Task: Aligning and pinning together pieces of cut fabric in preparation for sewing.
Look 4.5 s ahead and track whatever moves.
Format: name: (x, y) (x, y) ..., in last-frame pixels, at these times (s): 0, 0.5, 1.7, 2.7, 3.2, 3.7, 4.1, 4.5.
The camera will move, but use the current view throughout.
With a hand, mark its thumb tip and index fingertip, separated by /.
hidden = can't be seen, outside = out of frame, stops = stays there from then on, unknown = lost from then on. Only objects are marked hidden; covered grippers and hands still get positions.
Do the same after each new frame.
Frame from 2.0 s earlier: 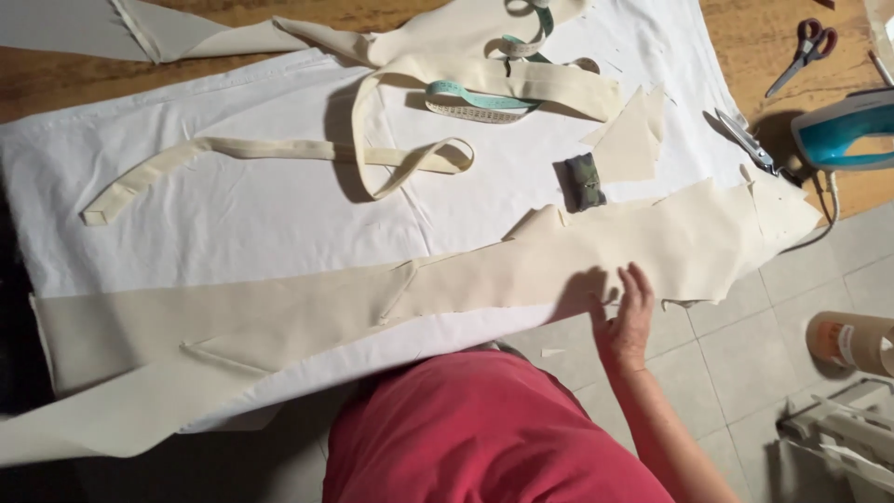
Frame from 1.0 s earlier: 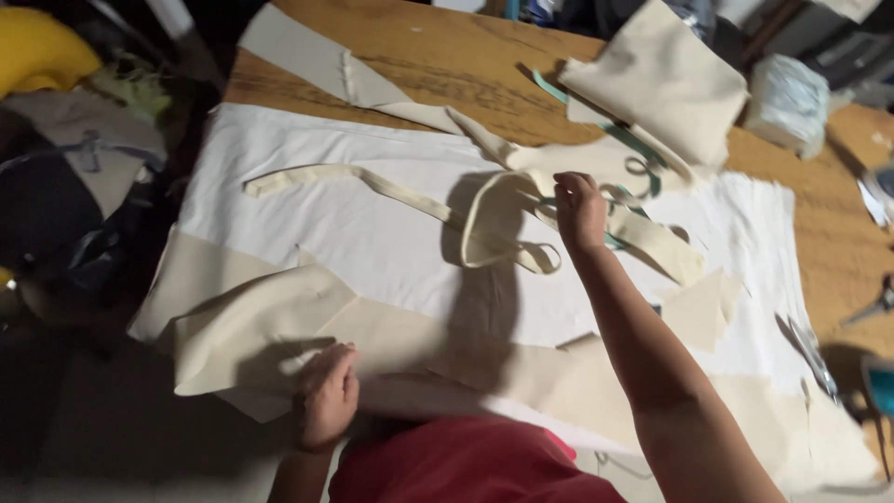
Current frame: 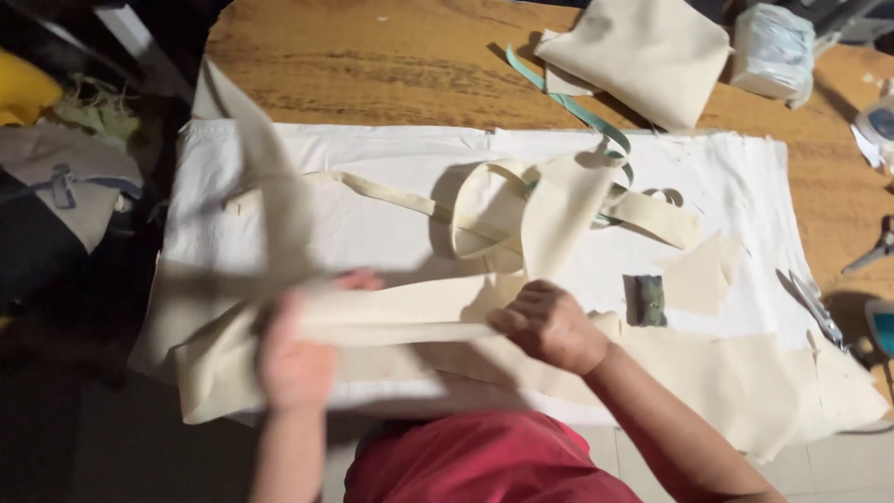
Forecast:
long cream fabric strip: (433, 307) (394, 333) (533, 322) (531, 356) (523, 349) (512, 347) (543, 347) (519, 348)
small triangular cream fabric piece: (703, 277) (703, 277) (703, 277) (703, 277) (703, 277) (737, 294) (679, 422) (664, 384)
left hand: (297, 297)/(334, 278) (91, 359)/(104, 323) (306, 229)/(314, 229) (482, 340)/(488, 346) (625, 410)/(651, 376) (629, 406)/(640, 376) (677, 393)/(671, 356) (659, 381)/(659, 356)
right hand: (498, 324)/(496, 322) (670, 356)/(668, 349) (825, 434)/(824, 428) (661, 366)/(678, 350) (706, 352)/(717, 345) (765, 304)/(770, 310) (709, 422)/(715, 406) (682, 393)/(698, 383)

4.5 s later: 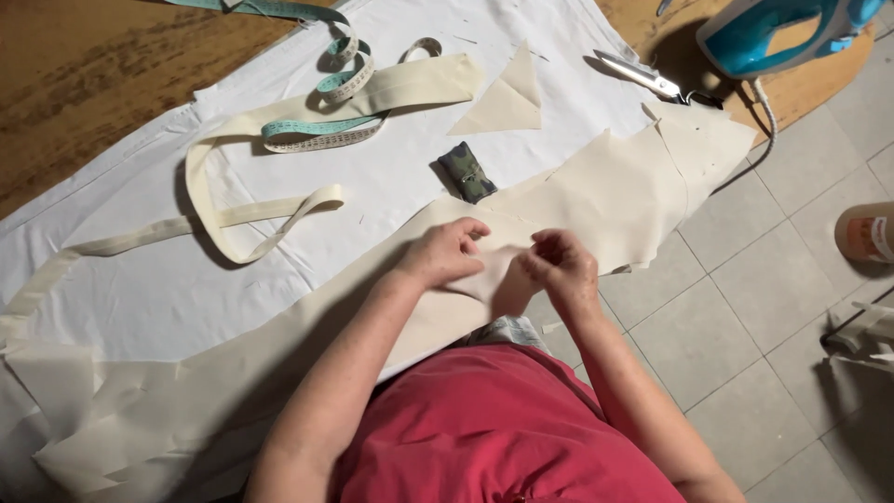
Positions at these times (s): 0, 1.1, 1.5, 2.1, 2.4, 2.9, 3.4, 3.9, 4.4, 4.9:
small triangular cream fabric piece: (500, 263) (497, 253) (492, 252) (488, 276) (493, 275) (493, 279) (504, 258) (506, 267) (504, 264) (499, 270)
left hand: (487, 266)/(486, 236) (451, 216)/(441, 213) (442, 209)/(428, 201) (459, 237)/(461, 234) (459, 236)/(461, 233) (459, 241)/(461, 239) (476, 235)/(474, 216) (504, 233)/(508, 215) (504, 234)/(504, 217) (507, 236)/(511, 237)
right hand: (521, 260)/(534, 240) (533, 238)/(550, 225) (533, 234)/(547, 223) (473, 190)/(482, 187) (477, 190)/(484, 186) (474, 199)/(476, 186) (554, 217)/(563, 215) (529, 256)/(529, 257) (524, 258)/(520, 257) (519, 261)/(520, 258)

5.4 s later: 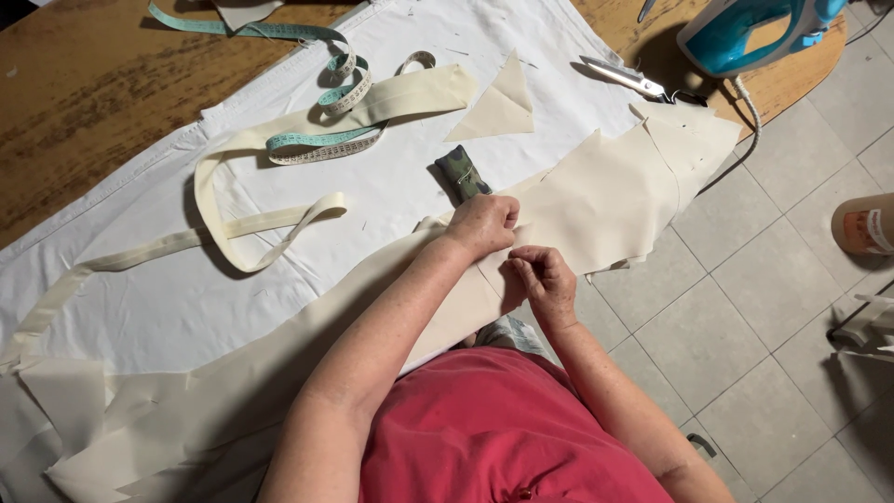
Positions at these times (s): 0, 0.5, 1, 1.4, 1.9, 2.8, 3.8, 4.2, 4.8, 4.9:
long cream fabric strip: (328, 310) (327, 310) (326, 309) (322, 310) (325, 308) (323, 313) (324, 313) (314, 327) (464, 271) (528, 242)
small triangular cream fabric piece: (500, 265) (502, 268) (507, 271) (506, 272) (501, 263) (494, 260) (495, 266) (492, 262) (405, 298) (428, 278)
left hand: (507, 230)/(507, 231) (511, 231)/(509, 233) (518, 235)/(511, 235) (519, 234)/(513, 233) (511, 231)/(506, 225) (508, 245)/(506, 224) (508, 250)/(502, 227) (511, 250)/(506, 230) (413, 288)/(413, 282) (424, 284)/(429, 276)
right hand: (516, 257)/(520, 257) (514, 255)/(519, 256) (525, 248)/(527, 249) (528, 246)/(531, 245) (517, 253)/(521, 253) (515, 254)/(520, 255) (506, 257)/(516, 256) (524, 243)/(539, 240) (610, 177)/(603, 156) (465, 266)/(458, 212)

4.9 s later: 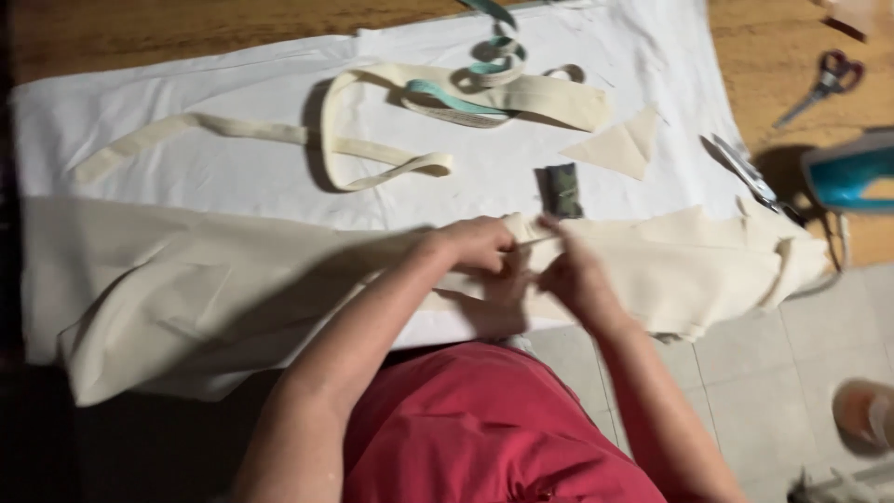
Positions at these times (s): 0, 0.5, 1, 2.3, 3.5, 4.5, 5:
long cream fabric strip: (615, 272) (509, 271) (497, 274) (505, 284) (480, 290) (471, 299) (460, 298)
small triangular cream fabric piece: (503, 265) (380, 282) (370, 278) (310, 292) (337, 290) (352, 288) (326, 298)
left hand: (498, 269)/(503, 264) (389, 271)/(383, 261) (384, 275)/(392, 253) (297, 275)/(299, 278) (296, 290)/(297, 273) (339, 293)/(332, 298) (304, 298)/(291, 294)
right hand: (544, 269)/(559, 219) (751, 270)/(761, 262) (563, 268)/(567, 246) (609, 220)/(610, 213) (342, 298)/(349, 268) (376, 333)/(380, 323) (347, 305)/(335, 294)

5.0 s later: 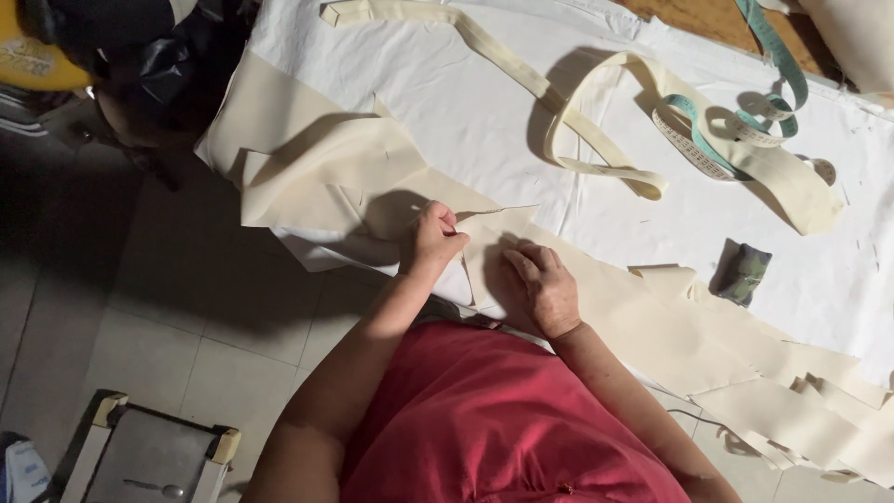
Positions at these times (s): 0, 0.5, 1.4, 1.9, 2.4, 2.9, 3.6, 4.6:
long cream fabric strip: (622, 321) (623, 324) (622, 324) (648, 324) (635, 318) (632, 312) (679, 338) (634, 322)
small triangular cream fabric piece: (489, 249) (491, 248) (492, 247) (534, 239) (537, 232) (523, 233) (483, 241) (474, 250)
left hand: (463, 236)/(452, 225) (460, 235)/(450, 221) (466, 232)/(447, 215) (474, 234)/(457, 226) (469, 227)/(461, 212) (474, 226)/(469, 220) (474, 228)/(468, 219) (482, 236)/(473, 218)
right hand: (510, 267)/(508, 252) (507, 267)/(506, 250) (508, 265)/(505, 249) (542, 278)/(539, 255) (764, 300)/(768, 299) (754, 283)/(756, 284) (629, 249)/(629, 235) (490, 230)/(493, 228)

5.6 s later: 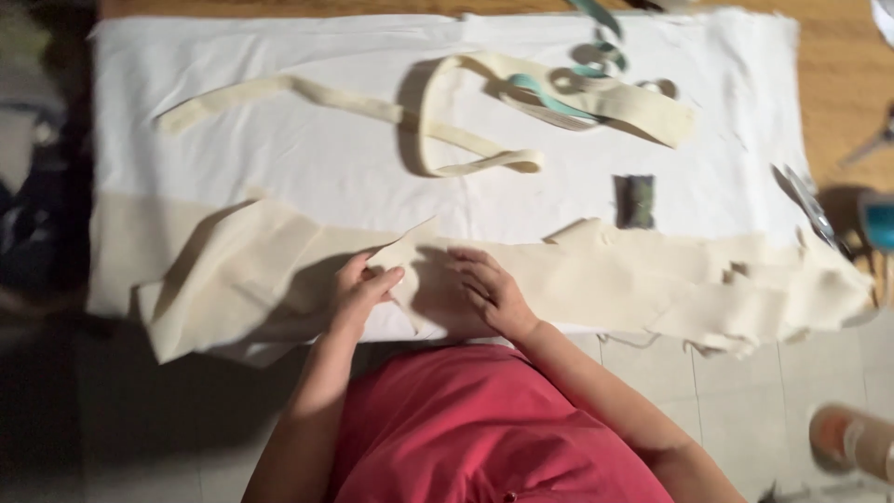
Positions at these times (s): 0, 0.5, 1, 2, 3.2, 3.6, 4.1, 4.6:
long cream fabric strip: (587, 286) (528, 236) (516, 220) (664, 271) (484, 70) (374, 152) (362, 168) (450, 137)
small triangular cream fabric piece: (408, 268) (300, 175) (167, 132) (201, 143) (201, 143) (144, 75) (161, 129) (161, 129)
left hand: (401, 272)/(388, 257) (300, 151)/(258, 134) (189, 109)/(132, 93) (609, 215)/(660, 207) unknown
right hand: (459, 288)/(451, 272) (617, 321)/(596, 322) (624, 317)/(617, 315) (609, 323)/(613, 316) (699, 165)/(696, 164) (574, 209)/(590, 206) (575, 163)/(588, 159) (715, 89)/(751, 76)

